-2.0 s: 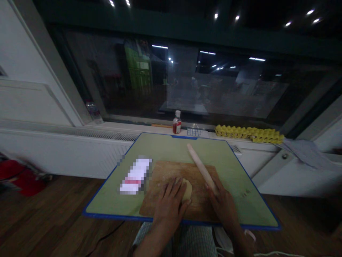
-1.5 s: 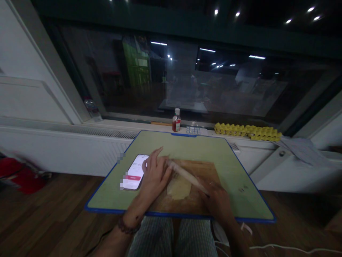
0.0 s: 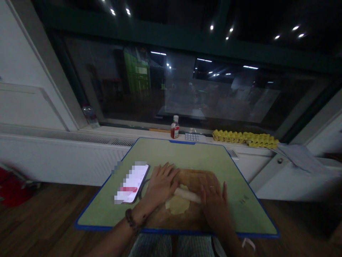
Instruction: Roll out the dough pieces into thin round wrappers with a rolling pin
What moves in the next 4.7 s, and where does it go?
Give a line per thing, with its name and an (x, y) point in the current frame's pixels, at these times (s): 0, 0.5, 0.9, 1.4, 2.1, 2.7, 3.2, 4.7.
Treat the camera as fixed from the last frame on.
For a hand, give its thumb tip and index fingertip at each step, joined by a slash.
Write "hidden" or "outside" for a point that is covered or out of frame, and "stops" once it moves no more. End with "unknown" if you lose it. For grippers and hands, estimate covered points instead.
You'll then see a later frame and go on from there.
wooden rolling pin: (185, 194) (186, 187) (184, 193) (185, 185) (184, 189) (187, 193) (191, 180) (201, 173)
left hand: (177, 179)/(179, 171) (178, 173)/(179, 165) (179, 181)/(181, 173) (179, 170)/(180, 163) (179, 179)/(183, 171) (181, 188)/(186, 176) (181, 216)/(182, 195) (184, 204)/(183, 185)
right hand: (206, 193)/(199, 181) (201, 178)/(195, 171) (200, 188)/(194, 177) (201, 178)/(194, 171) (200, 180)/(194, 171) (200, 189)/(195, 179) (203, 194)/(202, 187) (204, 189)/(203, 181)

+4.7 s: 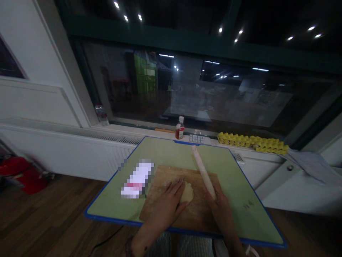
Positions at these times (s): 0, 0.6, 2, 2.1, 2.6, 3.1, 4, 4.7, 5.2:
wooden rolling pin: (205, 174) (205, 175) (203, 176) (202, 176) (201, 177) (200, 177) (200, 179) (187, 197) (186, 192)
left hand: (186, 203)/(186, 185) (185, 201)/(185, 185) (186, 206)/(189, 188) (187, 211)/(189, 190) (191, 224)/(194, 198) (197, 229)/(197, 199) (193, 218)/(189, 194) (174, 200)/(179, 184) (173, 186)/(173, 173)
right hand: (206, 190)/(206, 182) (206, 190)/(206, 182) (205, 191)/(204, 183) (205, 191)/(203, 183) (204, 192)/(202, 184) (203, 192)/(202, 183) (204, 192)/(202, 184) (202, 201)/(195, 190) (201, 187)/(195, 179)

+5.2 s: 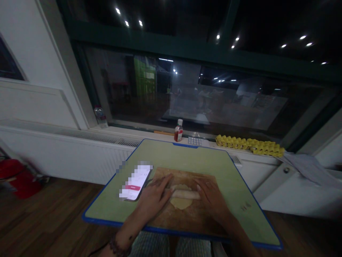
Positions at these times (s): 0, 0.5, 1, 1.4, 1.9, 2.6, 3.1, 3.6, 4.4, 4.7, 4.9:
wooden rolling pin: (185, 194) (184, 193) (183, 193) (183, 192) (183, 193) (184, 187) (182, 185) (183, 192) (182, 182) (182, 185) (182, 185)
left hand: (171, 188)/(172, 175) (173, 181)/(173, 168) (174, 175)/(174, 167) (176, 173)/(174, 167) (176, 174)/(176, 169) (176, 169)/(175, 162) (175, 170)/(174, 166) (179, 183)/(179, 174) (174, 168)/(173, 166) (174, 169)/(174, 162) (174, 172)/(175, 165)
right hand: (199, 189)/(193, 181) (201, 183)/(195, 175) (205, 178)/(198, 172) (203, 178)/(197, 173) (201, 176)/(198, 168) (200, 168)/(196, 162) (192, 172)/(185, 166) (195, 183)/(191, 175) (193, 173)/(189, 168) (193, 174)/(190, 168) (194, 176)/(189, 169)

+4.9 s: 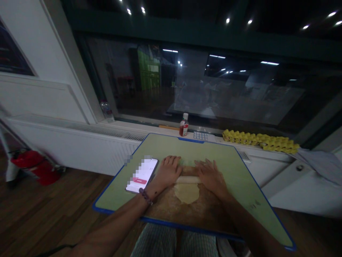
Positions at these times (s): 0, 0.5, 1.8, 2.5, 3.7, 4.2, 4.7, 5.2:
wooden rolling pin: (188, 180) (187, 177) (187, 173) (185, 174) (191, 172) (188, 177) (187, 180) (186, 180)
left hand: (180, 166)/(180, 159) (180, 163)/(177, 156) (190, 190)/(188, 177) (189, 190)/(188, 178) (186, 188)/(188, 186) (181, 167)/(179, 157) (177, 175)/(180, 168) (176, 173)/(179, 165)

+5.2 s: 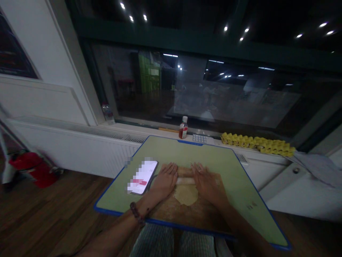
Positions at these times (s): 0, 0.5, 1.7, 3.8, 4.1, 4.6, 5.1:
wooden rolling pin: (185, 181) (190, 192) (187, 191) (190, 192) (191, 199) (186, 206) (188, 205)
left hand: (176, 174)/(179, 167) (180, 204)/(182, 185) (183, 174)/(180, 165) (186, 185)/(181, 176) (186, 192)/(181, 181) (191, 213)/(184, 185) (180, 212)/(181, 184)
right hand: (198, 178)/(191, 168) (206, 190)/(201, 179) (200, 178)/(196, 171) (184, 176)/(186, 168) (187, 178)/(185, 173) (190, 193)/(184, 185) (210, 202)/(205, 191)

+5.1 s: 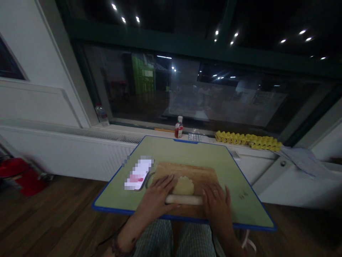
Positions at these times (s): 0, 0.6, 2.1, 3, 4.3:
wooden rolling pin: (185, 200) (184, 194) (185, 196) (186, 188) (200, 173)
left hand: (177, 206)/(178, 180) (175, 190)/(175, 178) (174, 186)/(178, 174) (177, 180)/(179, 170) (188, 193)/(185, 178)
right hand: (205, 195)/(200, 186) (201, 194)/(196, 183) (201, 192)/(196, 181) (198, 193)/(194, 184) (208, 186)/(207, 177)

